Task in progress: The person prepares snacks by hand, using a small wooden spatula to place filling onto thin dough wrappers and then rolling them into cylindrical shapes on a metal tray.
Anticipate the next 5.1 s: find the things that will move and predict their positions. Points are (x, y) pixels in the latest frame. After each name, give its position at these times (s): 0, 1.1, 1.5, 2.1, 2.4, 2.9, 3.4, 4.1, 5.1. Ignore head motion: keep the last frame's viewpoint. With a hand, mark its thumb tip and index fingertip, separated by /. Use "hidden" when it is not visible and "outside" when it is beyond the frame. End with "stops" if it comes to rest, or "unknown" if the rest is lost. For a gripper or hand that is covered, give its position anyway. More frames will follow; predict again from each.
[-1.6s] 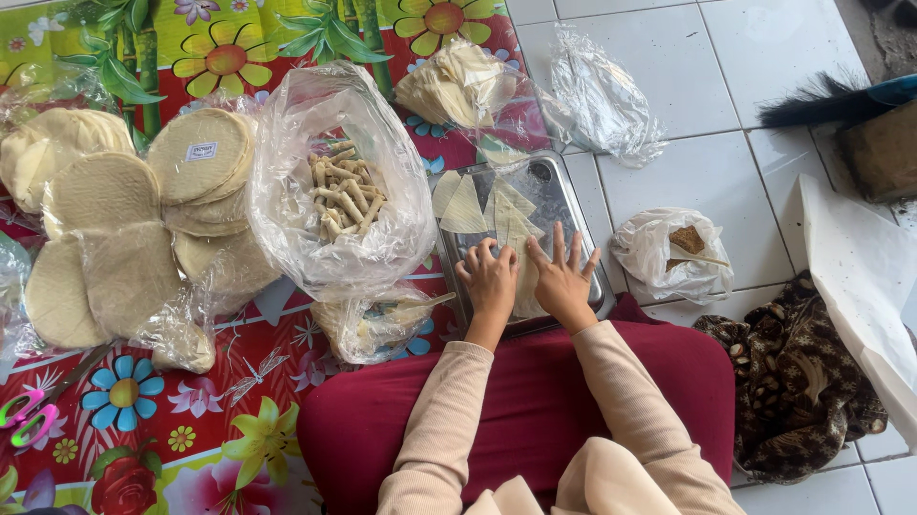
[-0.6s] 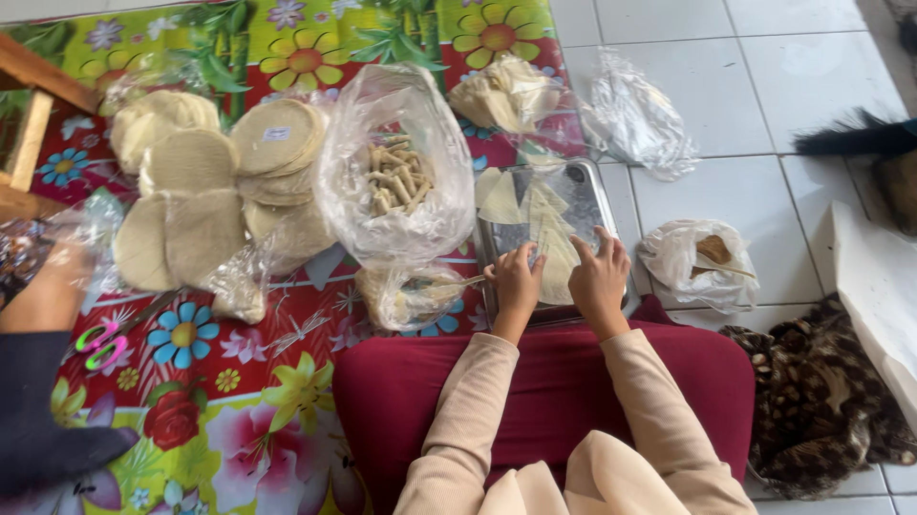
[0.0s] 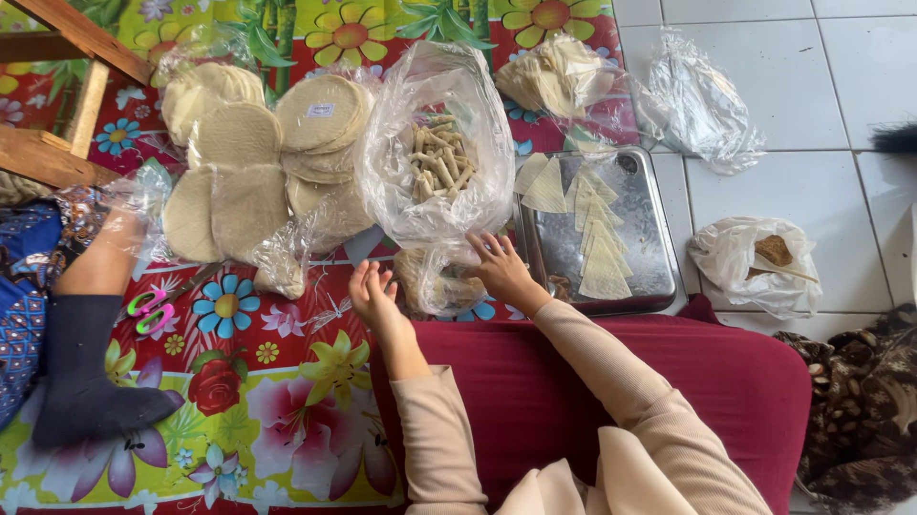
small wooden spatula: (782, 269) (782, 269) (782, 269) (782, 269) (782, 269) (782, 269) (782, 269) (791, 281) (794, 285)
left hand: (371, 274)/(365, 265) (412, 259)/(411, 251) (561, 289)/(566, 273) (575, 300)/(590, 279) (576, 302)/(587, 279) (577, 307)/(587, 283) (584, 309)/(584, 272) (589, 292)/(580, 284) (582, 299)/(573, 294)
right hand: (485, 275)/(463, 276) (534, 259)/(527, 254) (621, 276)/(601, 255) (619, 290)/(601, 253) (617, 278)/(612, 243) (619, 282)/(613, 250) (721, 269)/(729, 266) (820, 279)/(821, 282) (819, 307)/(808, 299)

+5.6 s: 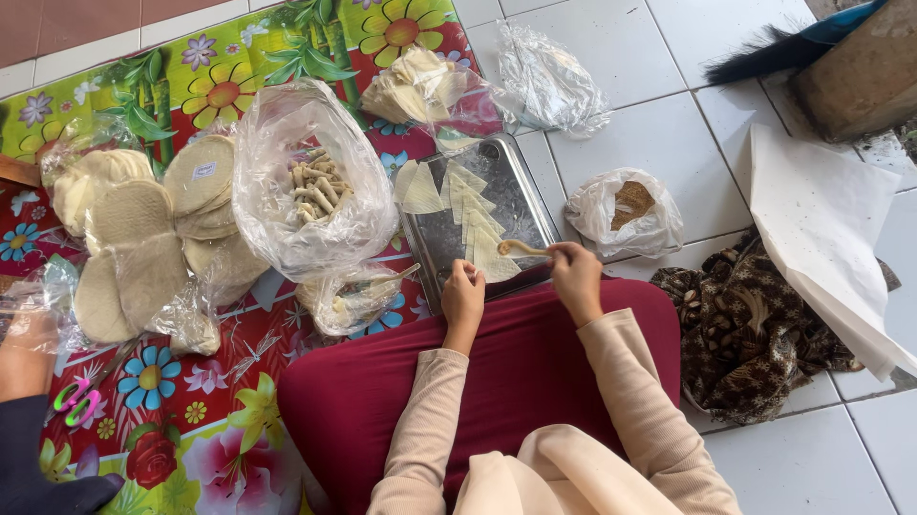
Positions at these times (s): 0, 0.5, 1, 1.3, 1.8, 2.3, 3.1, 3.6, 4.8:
small wooden spatula: (526, 249) (504, 262) (517, 249) (656, 213) (635, 205) stops
triangular dough wrapper: (497, 265) (497, 265) (497, 265) (500, 263) (500, 265) (497, 268) (490, 262) (491, 263) (480, 256)
left hand: (481, 271)/(471, 269) (479, 268)/(469, 267) (475, 272)/(470, 264) (487, 264)/(483, 257) (488, 261)/(486, 246) (492, 268)/(490, 260) (484, 270)/(487, 260) (482, 277)/(487, 261) (479, 261)/(476, 258)
right hand: (558, 251)/(549, 247) (524, 270)/(515, 259) (542, 253)/(538, 246) (679, 226)/(674, 220) (645, 210)/(649, 202) (509, 268)/(518, 261) (491, 270)/(495, 264) (497, 277)/(495, 265) (481, 257)/(485, 256)

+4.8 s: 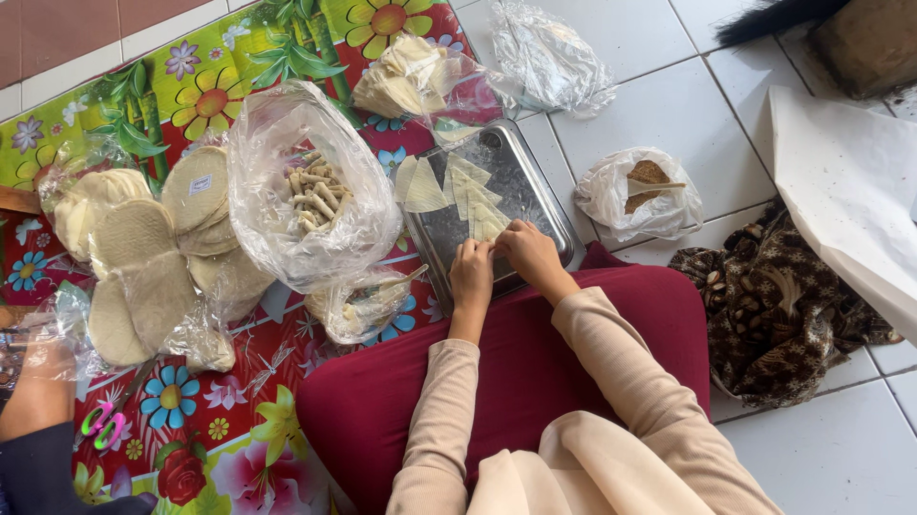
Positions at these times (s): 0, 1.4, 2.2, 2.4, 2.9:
right hand: (495, 247)/(499, 245) (504, 240)/(503, 242) (504, 237)/(502, 238) stops

